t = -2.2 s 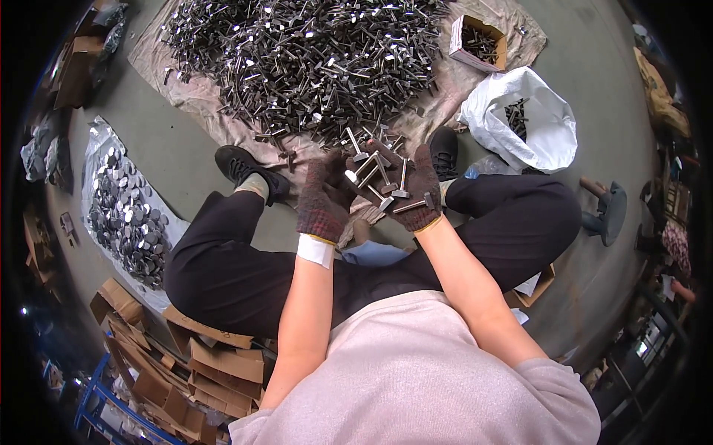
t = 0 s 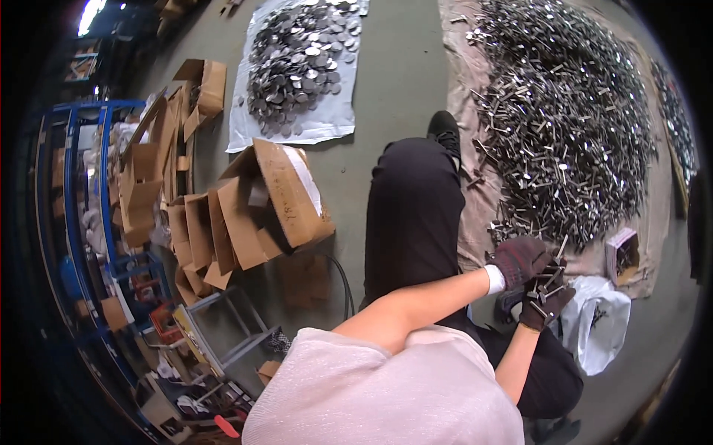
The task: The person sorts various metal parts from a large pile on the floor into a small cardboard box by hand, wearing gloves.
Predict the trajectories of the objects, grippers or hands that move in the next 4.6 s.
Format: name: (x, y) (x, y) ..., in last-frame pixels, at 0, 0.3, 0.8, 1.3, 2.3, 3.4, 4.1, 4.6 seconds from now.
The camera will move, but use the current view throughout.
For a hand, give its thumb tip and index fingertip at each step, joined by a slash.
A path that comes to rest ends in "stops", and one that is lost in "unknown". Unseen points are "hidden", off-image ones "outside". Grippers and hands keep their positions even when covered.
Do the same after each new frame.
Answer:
handful of T-shaped metal parts: (547, 285) (548, 290) (557, 295) (592, 335) hidden hidden hidden hidden
handful of T-shaped metal parts: hidden hidden hidden hidden hidden (547, 143) (553, 147) (562, 141)
left hand: (548, 263)/(544, 254) (546, 265)/(545, 254) (529, 236)/(531, 241) (534, 241)/(534, 248) (538, 206)/(561, 184) (553, 149)/(548, 152) (562, 124)/(568, 134) (560, 116)/(572, 121)
right hand: (576, 291)/(564, 260) (577, 291)/(565, 258) (588, 307)/(582, 273) (612, 357)/(614, 332) (571, 281)/(566, 273) (577, 275)/(572, 266) (582, 268)/(575, 264) (582, 267)/(574, 263)

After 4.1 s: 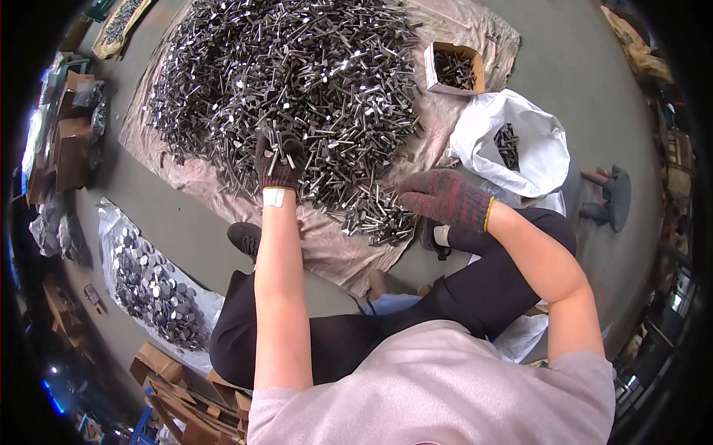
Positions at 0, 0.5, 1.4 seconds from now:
handful of T-shaped metal parts: (280, 150) (273, 140) (297, 173)
left hand: (259, 127)/(270, 126) (245, 135)/(256, 119) (252, 173)/(272, 138)

